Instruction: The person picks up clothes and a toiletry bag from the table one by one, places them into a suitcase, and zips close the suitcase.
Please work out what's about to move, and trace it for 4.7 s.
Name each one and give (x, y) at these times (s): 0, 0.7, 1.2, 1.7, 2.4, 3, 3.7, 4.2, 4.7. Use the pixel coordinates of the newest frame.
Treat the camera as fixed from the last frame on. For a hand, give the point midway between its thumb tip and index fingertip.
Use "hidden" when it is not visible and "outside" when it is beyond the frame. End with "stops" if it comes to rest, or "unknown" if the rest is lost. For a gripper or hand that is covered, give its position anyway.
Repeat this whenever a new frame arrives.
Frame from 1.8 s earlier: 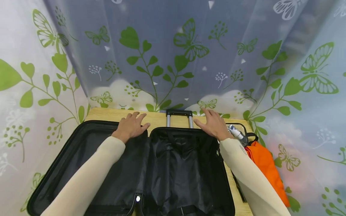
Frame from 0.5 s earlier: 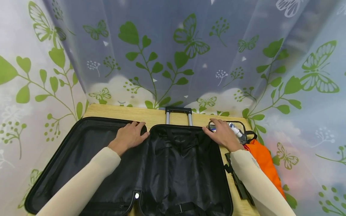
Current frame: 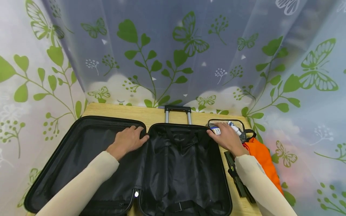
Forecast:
folded orange garment: (260, 163) (260, 163) (260, 163) (260, 163) (260, 163) (260, 163) (260, 163) (250, 163) (251, 164)
left hand: (147, 130) (145, 136) (146, 138) (146, 141) stops
right hand: (209, 126) (217, 132) (227, 138) (236, 144) (249, 150) (256, 153) (261, 155) (262, 154) (266, 155)

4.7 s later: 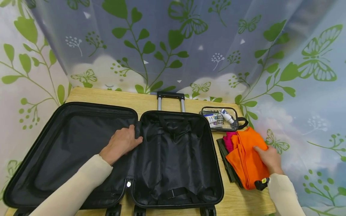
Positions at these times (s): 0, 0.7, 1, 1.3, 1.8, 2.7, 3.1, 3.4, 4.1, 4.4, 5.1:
folded orange garment: (248, 157) (249, 158) (249, 152) (249, 146) (242, 141) (210, 152) (199, 159) (196, 161) (191, 163) stops
right hand: (256, 143) (257, 139) (259, 134) (256, 128) (252, 121) (218, 131) (207, 136) (204, 138) (198, 141) stops

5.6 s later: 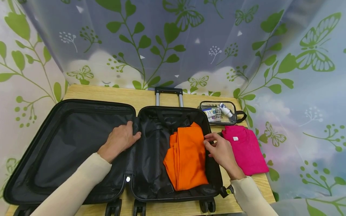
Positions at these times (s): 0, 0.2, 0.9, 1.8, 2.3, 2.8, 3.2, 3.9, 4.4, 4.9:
right hand: (203, 138) (204, 138) (218, 134) (231, 134) (236, 133) (241, 134) (246, 135) (251, 139) (251, 141) (251, 143)

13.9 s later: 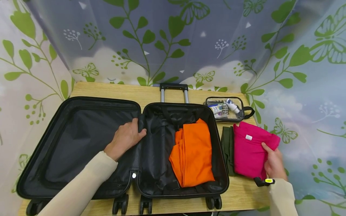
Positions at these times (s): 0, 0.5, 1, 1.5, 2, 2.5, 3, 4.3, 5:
folded pink shirt: (254, 149) (253, 150) (248, 150) (247, 150) (247, 148) (247, 148) (246, 149) (246, 139) (246, 145)
right hand: (258, 138) (260, 137) (252, 138) (256, 144) (244, 154) (232, 146) (232, 142) (251, 132) (250, 136)

